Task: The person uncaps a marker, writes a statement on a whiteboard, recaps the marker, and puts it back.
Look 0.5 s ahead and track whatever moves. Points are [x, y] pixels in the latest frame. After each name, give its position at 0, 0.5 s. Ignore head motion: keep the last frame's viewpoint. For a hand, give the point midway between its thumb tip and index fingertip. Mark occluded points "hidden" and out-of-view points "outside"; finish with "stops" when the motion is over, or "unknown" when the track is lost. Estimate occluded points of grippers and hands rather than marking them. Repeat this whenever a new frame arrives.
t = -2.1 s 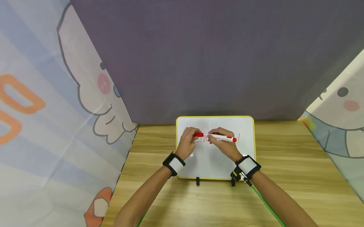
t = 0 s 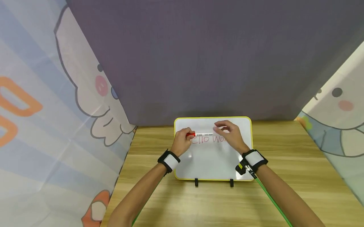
white marker with red end: [205, 134] [223, 136]
red marker cap: [191, 134] [209, 132]
right hand: [214, 128] [224, 138]

